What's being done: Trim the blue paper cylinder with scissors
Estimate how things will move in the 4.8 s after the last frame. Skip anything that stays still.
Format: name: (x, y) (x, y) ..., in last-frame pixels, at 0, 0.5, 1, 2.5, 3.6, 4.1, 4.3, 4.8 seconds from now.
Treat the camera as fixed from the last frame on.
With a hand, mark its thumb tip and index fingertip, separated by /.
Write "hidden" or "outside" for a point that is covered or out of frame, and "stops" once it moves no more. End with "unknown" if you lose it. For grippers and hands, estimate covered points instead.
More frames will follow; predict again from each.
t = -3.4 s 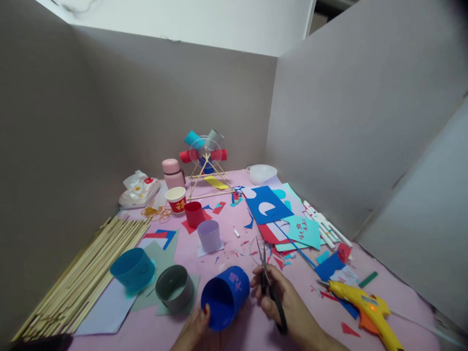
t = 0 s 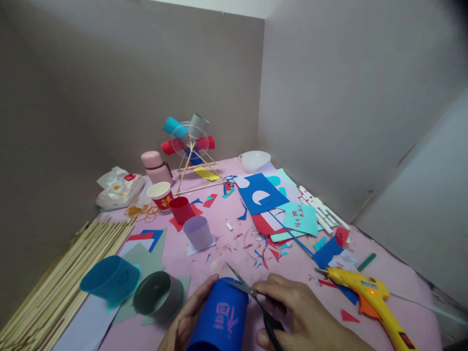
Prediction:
blue paper cylinder: (221, 317) (219, 318) (215, 319) (208, 302) (227, 337) (225, 345) (225, 344) (229, 335)
black-handled scissors: (260, 305) (263, 303) (266, 282) (263, 291) (258, 300) (264, 302) (266, 311) (265, 322)
right hand: (256, 350)/(249, 308) (255, 335)/(254, 319) (259, 304)/(247, 268) (254, 313)/(244, 276) (250, 325)/(236, 289) (253, 324)/(241, 289) (267, 338)/(248, 308) outside/(252, 327)

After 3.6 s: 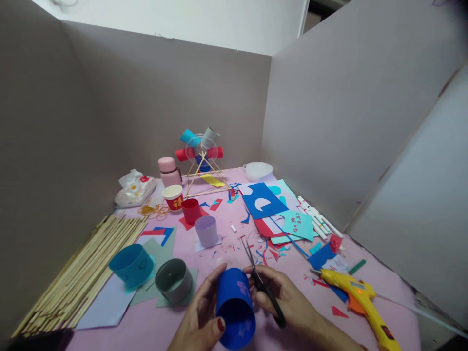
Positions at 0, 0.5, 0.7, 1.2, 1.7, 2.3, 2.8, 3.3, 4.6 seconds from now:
black-handled scissors: (260, 283) (265, 288) (266, 297) (265, 306) (267, 310) (270, 312) (272, 313) (274, 294) (267, 307)
left hand: (219, 316)/(226, 269) (216, 332)/(226, 271) (218, 340)/(225, 271) (224, 298)/(228, 284) unknown
right hand: (254, 298)/(241, 275) (255, 305)/(246, 278) (267, 319)/(251, 293) (270, 339)/(254, 309) (281, 344)/(260, 324) outside/(267, 327) (276, 346)/(267, 325) (271, 321)/(262, 305) (270, 347)/(267, 326)

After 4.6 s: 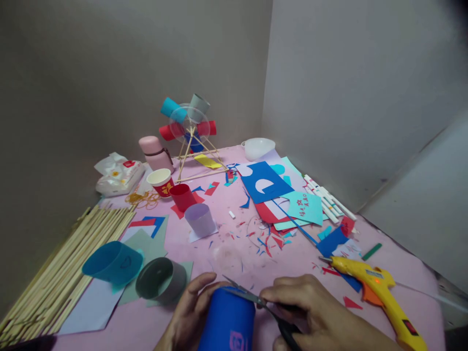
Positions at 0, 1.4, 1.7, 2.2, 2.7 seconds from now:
blue paper cylinder: (228, 321) (231, 326) (231, 326) (230, 327) (234, 330)
left hand: (195, 294)/(208, 280) (203, 302)/(215, 279) (212, 301)/(215, 279) (210, 308)/(218, 281) (213, 304)/(219, 279)
right hand: outside/(270, 333) outside/(276, 337) (282, 350)/(274, 332) (273, 345)/(274, 326) (286, 343)/(276, 336)

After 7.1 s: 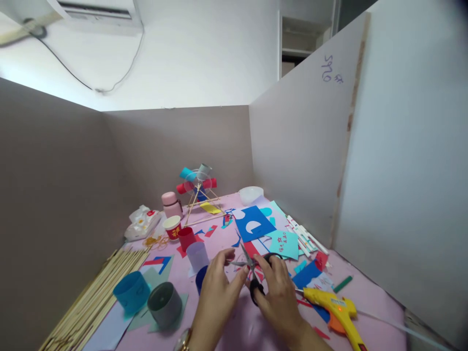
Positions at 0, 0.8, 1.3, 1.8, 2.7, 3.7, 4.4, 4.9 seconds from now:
blue paper cylinder: (201, 280) (201, 280) (212, 287) (222, 291) (212, 312) (217, 330) (212, 318) (216, 320)
black-handled scissors: (254, 268) (271, 263) (260, 281) (250, 289) (248, 304) (249, 320) (252, 311) (243, 309)
left hand: (244, 265)/(237, 253) (229, 243)/(229, 248) (212, 267)/(212, 268) (213, 287)/(210, 287) (204, 330)/(209, 290) (206, 296)/(215, 299) (194, 289)/(207, 290) (207, 289)/(217, 292)
right hand: (258, 281)/(253, 258) (261, 259)/(264, 251) (246, 278)/(251, 267) (237, 291)/(243, 279) (240, 332)/(239, 305) (241, 350)/(240, 320) (244, 338)/(243, 318) outside/(229, 306)

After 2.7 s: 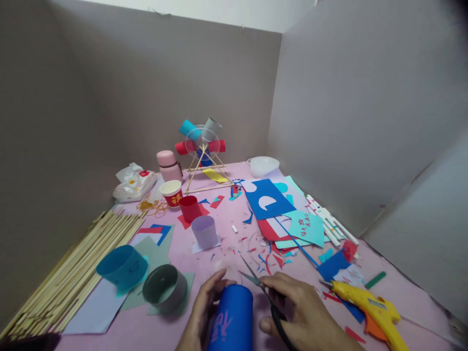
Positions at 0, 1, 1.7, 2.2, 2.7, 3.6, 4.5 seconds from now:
blue paper cylinder: (232, 319) (230, 322) (227, 318) (235, 324) (243, 317) (240, 324) (242, 323)
black-handled scissors: (268, 295) (268, 311) (273, 303) (266, 307) (274, 296) (274, 324) (278, 330)
left hand: (224, 349)/(220, 278) (213, 278)/(222, 280) (202, 276)/(216, 273) (218, 278)/(229, 278) (225, 291)/(224, 274) (226, 299)/(232, 285) (220, 306)/(228, 279)
right hand: (260, 330)/(256, 295) (261, 348)/(256, 309) (266, 337)/(262, 310) outside/(246, 297) outside/(253, 285) outside/(264, 326) outside

